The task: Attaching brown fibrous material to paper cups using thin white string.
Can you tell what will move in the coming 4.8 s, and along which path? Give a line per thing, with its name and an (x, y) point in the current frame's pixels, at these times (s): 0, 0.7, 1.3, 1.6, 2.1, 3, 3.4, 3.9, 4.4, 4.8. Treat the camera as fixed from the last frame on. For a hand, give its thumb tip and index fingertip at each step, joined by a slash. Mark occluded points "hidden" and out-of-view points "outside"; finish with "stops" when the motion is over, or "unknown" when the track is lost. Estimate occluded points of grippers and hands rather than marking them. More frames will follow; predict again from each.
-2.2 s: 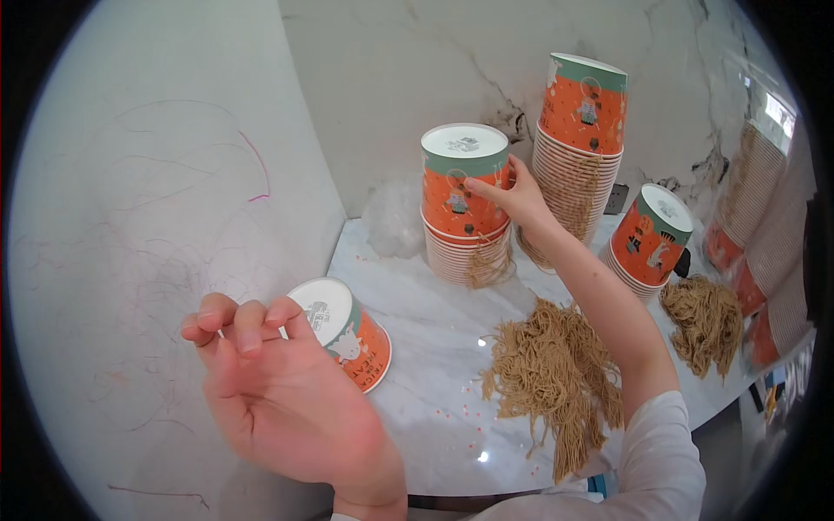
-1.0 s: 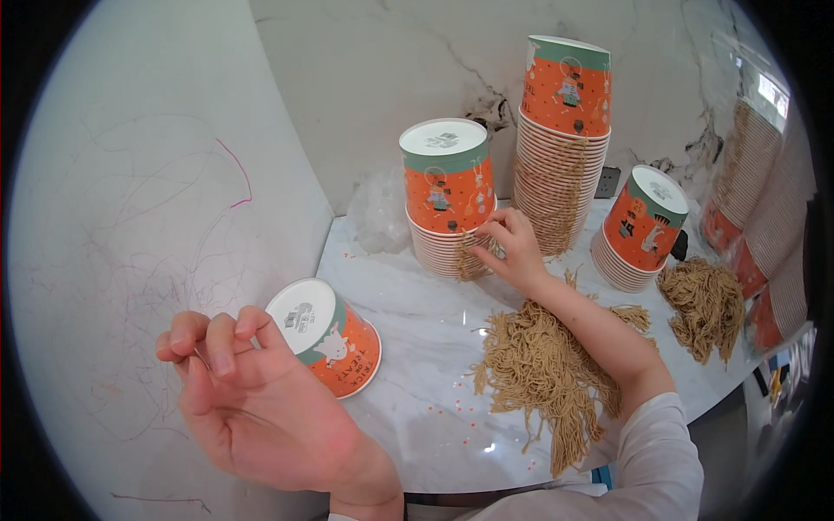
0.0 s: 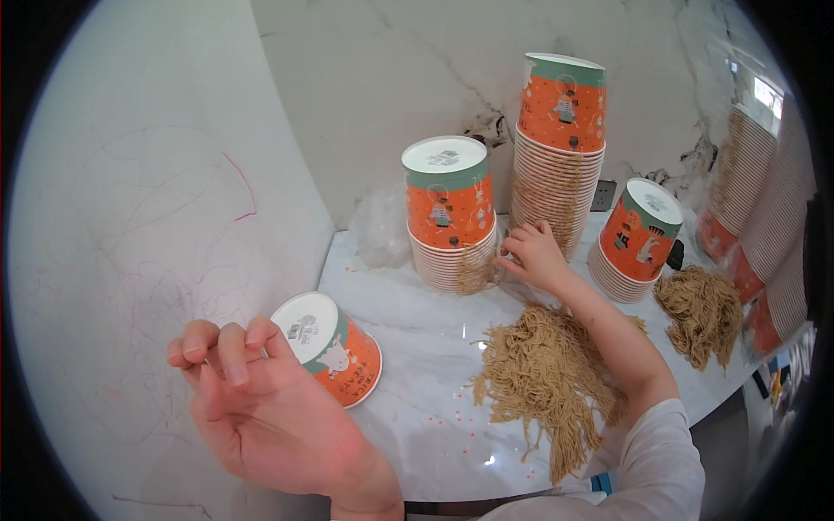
orange paper cup with green band: (641, 229) (641, 229) (649, 228) (648, 223) (648, 220) (498, 312) (515, 310) (499, 322) (498, 319) (494, 314)
left hand: (205, 376)/(185, 358) (212, 376)/(192, 354) (407, 333)/(377, 316) (452, 357)/(426, 333) (434, 353)/(414, 331) (516, 389)/(505, 358) (510, 375)/(511, 363) (481, 372)/(489, 351) (480, 365)/(470, 335) (486, 369)/(471, 340)
right hand: (503, 264)/(506, 251) (642, 234)/(658, 204) (648, 229)/(661, 221) (654, 218)/(666, 210) (661, 206)/(671, 199) (554, 279)/(568, 272) (553, 270)/(567, 267) (554, 311)/(571, 293) (550, 319)/(565, 291) (546, 309)/(563, 284)

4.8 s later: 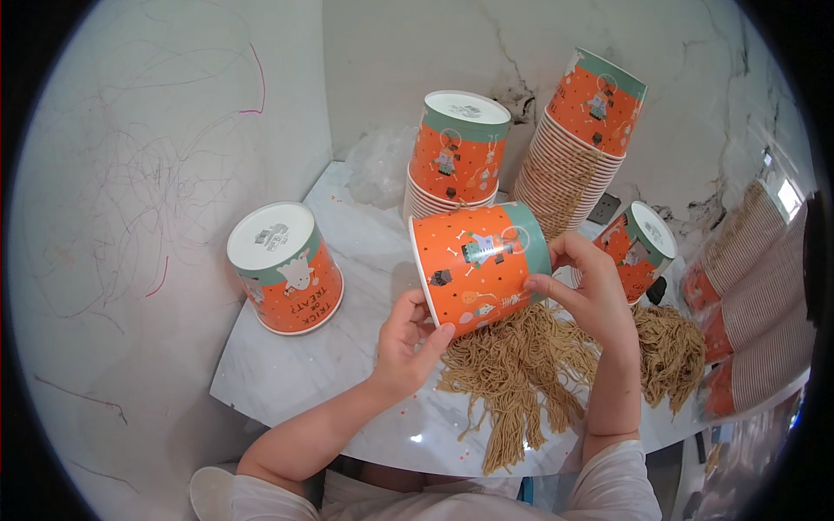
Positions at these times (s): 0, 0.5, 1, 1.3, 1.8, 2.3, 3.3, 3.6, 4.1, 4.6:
orange paper cup with green band: (477, 267) (452, 267) (449, 270) (448, 269) (449, 269) (445, 270) (451, 269) stops
strand of brown twine: hidden hidden hidden hidden hidden hidden (541, 287) (546, 271) (528, 310) (472, 319)
left hand: (449, 328)/(442, 294) (454, 326)/(444, 291) (455, 325)/(442, 289) (452, 323)/(439, 287) (455, 323)/(446, 297) (441, 319)/(429, 316) (444, 320)/(439, 311) (439, 315)/(431, 296) (455, 335)/(442, 298) (434, 323)/(442, 313)
right hand: (528, 283)/(550, 264) (486, 324)/(483, 276) (474, 339)/(457, 298) (471, 334)/(459, 297) (473, 334)/(459, 301) (485, 328)/(464, 292) (548, 270)/(548, 270) (551, 254)/(558, 256) (514, 308)/(517, 306) (498, 330)/(501, 317)

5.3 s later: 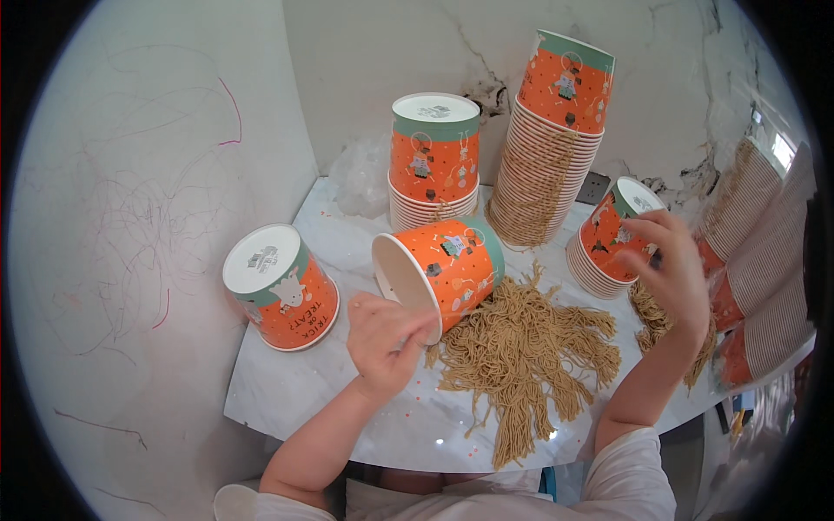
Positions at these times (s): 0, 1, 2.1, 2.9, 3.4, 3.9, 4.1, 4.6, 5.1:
orange paper cup with green band: (438, 275) (438, 275) (438, 275) (433, 273) (422, 287) (422, 291) (416, 293) stops
strand of brown twine: (434, 328) (460, 335) (455, 327) (463, 289) (457, 305) (456, 312) stops
left hand: (426, 324)/(427, 312) (450, 338)/(442, 333) (440, 332)/(441, 327) (443, 321)/(427, 271) (458, 340)/(432, 293) (445, 333)/(444, 306) (441, 328)/(443, 309) (435, 326)/(434, 309) (429, 330)/(426, 324)
right hand: (618, 256)/(621, 236) (473, 341)/(472, 327) (468, 328)/(470, 320) (472, 296)/(476, 285) (472, 312)/(474, 299) (472, 318)/(473, 306) (466, 324)/(464, 312) (464, 328)/(459, 314) (477, 315)/(469, 303)

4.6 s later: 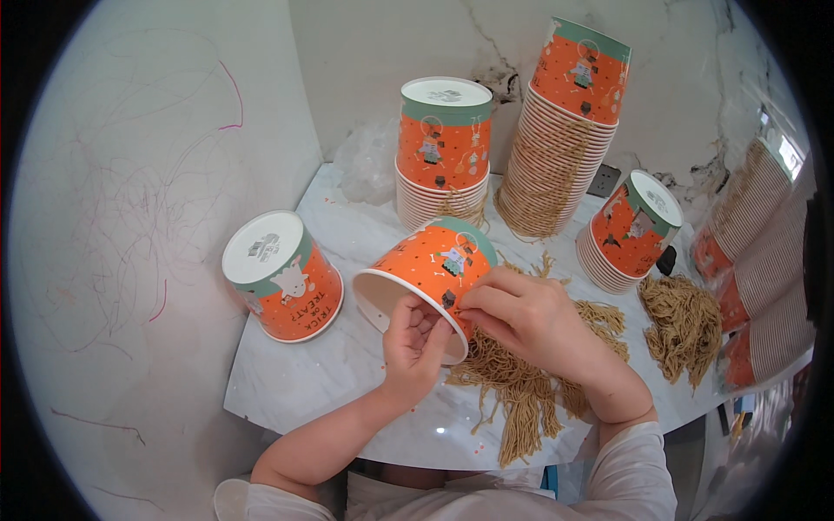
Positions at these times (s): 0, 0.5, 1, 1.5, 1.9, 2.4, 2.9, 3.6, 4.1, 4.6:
orange paper cup with green band: (426, 285) (423, 285) (461, 312) (518, 393) (537, 401) (515, 403) (571, 443) (526, 435) (520, 427) (510, 423)
strand of brown twine: (460, 311) (463, 306) (479, 288) (501, 280) (482, 307) (479, 332) (476, 360) (456, 350) (478, 332) (478, 324)
thin metal threading needle: hidden hidden hidden hidden hidden hidden (454, 357) (429, 322) (429, 302) (452, 299)
left hand: (445, 318)/(444, 300) (437, 322)/(435, 316) (419, 306)/(420, 300) (466, 296)/(464, 289) (470, 298)/(461, 291) (483, 296)/(532, 237) (441, 362)/(451, 353) (408, 321)/(401, 304) (439, 331)/(430, 313) (471, 328)/(451, 307)
right hand: (475, 321)/(471, 306) (489, 308)/(481, 295) (493, 292)/(487, 277) (504, 314)/(501, 264) (496, 325)/(490, 299) (496, 330)/(492, 319) (513, 381)/(499, 378) (481, 361)/(478, 351) (476, 327)/(474, 325) (493, 320)/(482, 311)

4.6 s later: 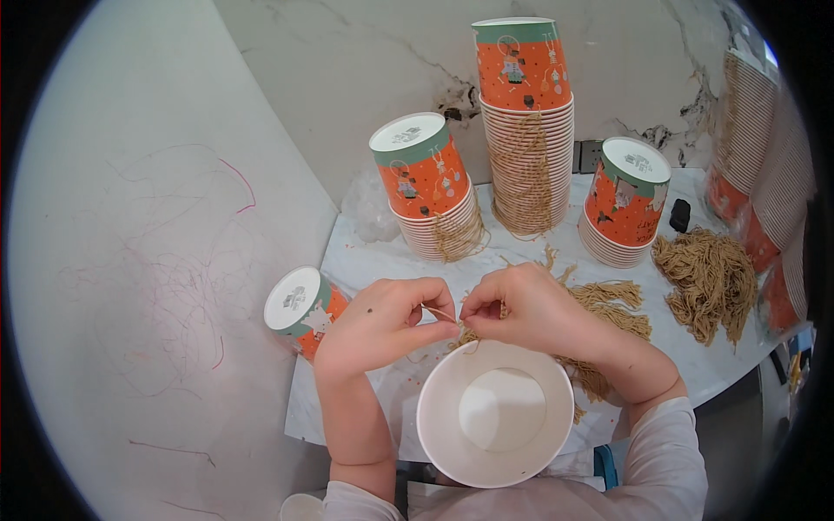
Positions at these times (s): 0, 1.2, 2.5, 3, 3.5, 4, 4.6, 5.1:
orange paper cup with green band: (495, 412) (477, 399) (485, 361) (501, 350) (506, 356) (508, 351) (504, 352) (503, 355)
strand of brown twine: (464, 328) (466, 318) (478, 261) (488, 257) (492, 262) (493, 258) (490, 263) (487, 270)
thin metal threading needle: (435, 311) (434, 332) hidden hidden hidden hidden hidden hidden
left hand: (454, 333)/(438, 318) (463, 299)/(461, 296) (470, 251)/(469, 243) (476, 246)/(475, 238) (482, 244)/(472, 235) (477, 250)/(465, 244) (471, 255)/(472, 257) (469, 253)/(467, 256)
right hand: (476, 323)/(470, 316) (478, 328)/(485, 317) (487, 270)/(492, 258) (494, 244)/(494, 243) (492, 250)/(493, 247) (494, 252)/(490, 249) (491, 253)/(490, 252) (495, 263)/(494, 258)

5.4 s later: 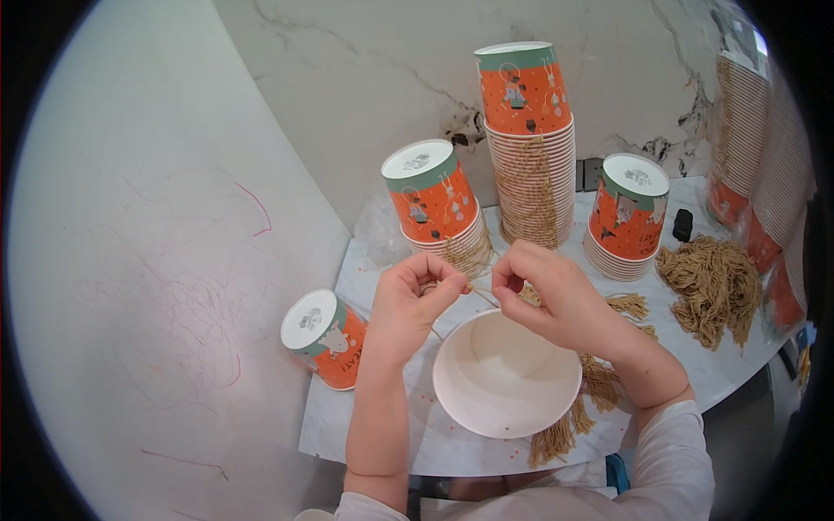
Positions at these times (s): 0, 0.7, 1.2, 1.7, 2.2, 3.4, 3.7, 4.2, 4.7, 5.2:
orange paper cup with green band: (507, 371) (490, 370) (489, 374) (487, 380) (476, 386) (475, 374) (485, 366) (451, 366) (439, 363) (439, 363)
strand of brown twine: (482, 294) (482, 292) (475, 303) (469, 319) (440, 318) (497, 289) (523, 259) (549, 230) (475, 298) (490, 341)
left hand: (462, 276)/(458, 277) (465, 275)/(461, 275) (474, 276)/(470, 274) (468, 274)/(447, 270) (405, 258)/(376, 291) (488, 286)/(459, 248) (459, 368)/(477, 331) (437, 317)/(440, 307) (449, 310)/(455, 268) (479, 346)/(493, 327)
right hand: (502, 293)/(506, 285) (501, 307)/(505, 300) (483, 285)/(482, 287) (476, 307)/(479, 306) (482, 356)/(481, 354) (507, 252)/(488, 282) (583, 177)/(552, 195) (658, 145)/(635, 142) (503, 308)/(515, 311) (499, 356)/(516, 359)

